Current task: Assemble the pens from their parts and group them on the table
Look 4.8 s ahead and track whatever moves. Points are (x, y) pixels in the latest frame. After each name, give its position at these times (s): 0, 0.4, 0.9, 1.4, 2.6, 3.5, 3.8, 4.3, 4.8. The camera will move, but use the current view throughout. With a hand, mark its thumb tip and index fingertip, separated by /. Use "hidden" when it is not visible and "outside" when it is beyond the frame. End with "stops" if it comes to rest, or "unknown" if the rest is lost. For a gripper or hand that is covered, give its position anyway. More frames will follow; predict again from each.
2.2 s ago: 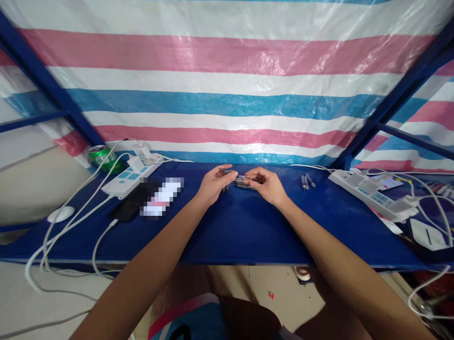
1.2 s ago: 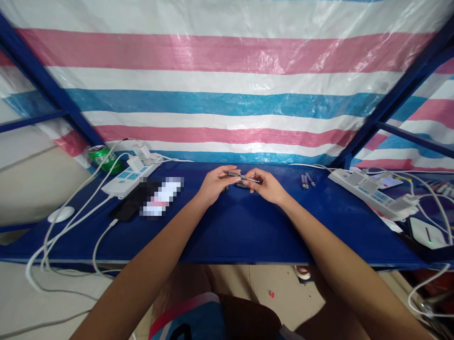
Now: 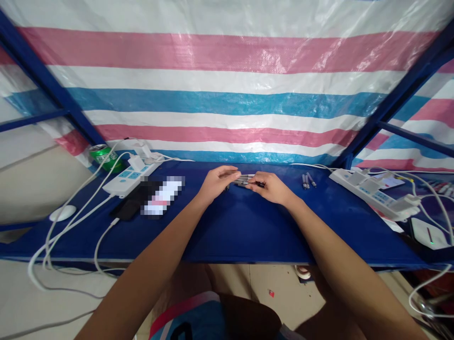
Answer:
left hand: (240, 175)/(238, 170) (225, 176)/(222, 171) (228, 182)/(223, 178) (244, 187)/(248, 182) (249, 194)/(252, 192) (248, 193)/(251, 191) (247, 191)/(251, 190) (249, 190)/(250, 191) (249, 188)/(250, 189)
right hand: (248, 187)/(247, 189) (253, 191)/(253, 188) (273, 171)/(275, 172) (271, 187)/(272, 186) (270, 191)/(268, 191) (267, 190)/(267, 189) (267, 190)/(267, 189) (271, 192)/(265, 190) (279, 184)/(275, 183)

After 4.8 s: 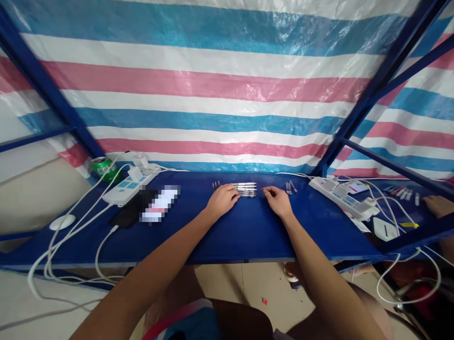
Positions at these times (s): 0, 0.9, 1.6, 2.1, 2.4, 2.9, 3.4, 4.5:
black pen grip section with refill: (219, 184) (219, 190) (220, 182) (231, 189) (232, 189) (232, 191) (232, 194) (231, 190)
clear pen barrel: (294, 187) (295, 186) (260, 187) (253, 191) stops
left hand: (239, 195)/(240, 197) (217, 192)/(214, 187) (222, 186)/(224, 182) (233, 193)/(240, 191) (232, 192)/(238, 189) (233, 192)/(239, 190) (238, 196)/(243, 193) (237, 190)/(241, 190)
right hand: (265, 191)/(262, 191) (296, 184)/(297, 184) (260, 188)/(260, 187) (252, 192)/(251, 190) (254, 191)/(253, 189) (253, 193)/(250, 190) (249, 197)/(245, 194) (249, 195)/(248, 197)

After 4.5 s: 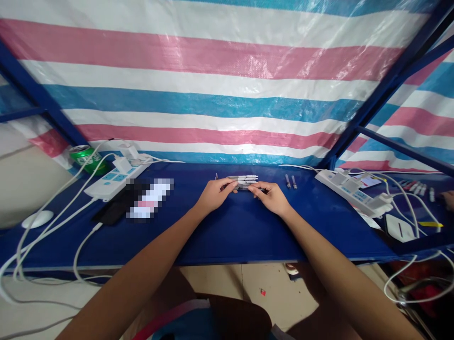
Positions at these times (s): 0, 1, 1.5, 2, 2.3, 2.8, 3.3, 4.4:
left hand: (237, 185)/(240, 185) (241, 194)/(241, 188) (237, 189)/(239, 187) (238, 189)/(239, 189) (239, 192)/(238, 187) (240, 191)/(241, 190) (221, 179)/(223, 179) (218, 187)/(215, 177)
right hand: (251, 190)/(248, 192) (247, 195)/(244, 193) (250, 192)/(247, 189) (250, 193)/(247, 188) (248, 193)/(246, 189) (248, 194)/(246, 191) (246, 195)/(244, 192) (291, 181)/(294, 179)

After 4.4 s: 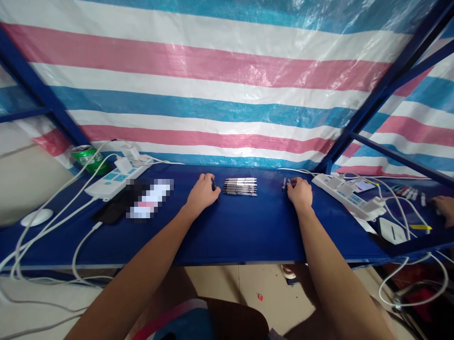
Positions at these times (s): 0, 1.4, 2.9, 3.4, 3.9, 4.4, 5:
black pen grip section with refill: (214, 185) (229, 189) (230, 191) (228, 189) (228, 189) (227, 189) (232, 195)
clear pen barrel: (285, 183) (258, 186) (251, 191) (251, 188) (251, 190) (249, 191) (248, 197)
left hand: (218, 188)/(215, 179) (232, 189)/(239, 186) (236, 193)/(239, 187) (235, 192)/(238, 185) (234, 193)/(237, 186) (233, 193)/(236, 186) (201, 176)/(198, 173)
right hand: (289, 184)/(292, 182) (255, 186)/(253, 184) (250, 189)/(249, 191) (246, 192)/(246, 192) (246, 192)/(248, 197) (245, 191)/(247, 199) (243, 200)/(242, 196)

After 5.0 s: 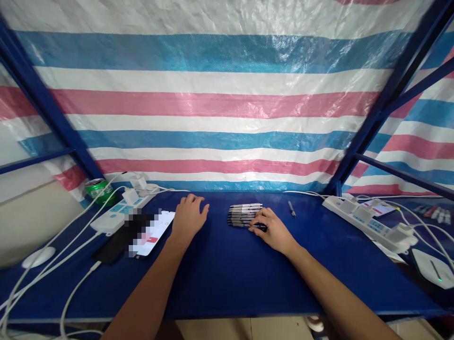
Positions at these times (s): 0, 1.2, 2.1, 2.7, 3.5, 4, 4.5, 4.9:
black pen grip section with refill: hidden (234, 206) (234, 216) (237, 215) (235, 215) (234, 215) (234, 219) (241, 227)
clear pen barrel: (292, 209) (263, 207) (255, 219) (257, 217) (258, 217) (260, 217) (259, 220) (260, 228)
left hand: (207, 205)/(204, 200) (233, 205)/(241, 207) (241, 216)/(247, 215) (244, 217)/(246, 211) (240, 214)/(244, 210) (240, 214)/(243, 212) (241, 216)/(243, 216) (248, 228)/(246, 205)
right hand: (251, 230)/(249, 226) (266, 210)/(260, 206) (256, 219)/(247, 215) (254, 218)/(247, 216) (256, 218)/(250, 214) (256, 218)/(250, 214) (257, 220)/(251, 217) (253, 231)/(251, 228)

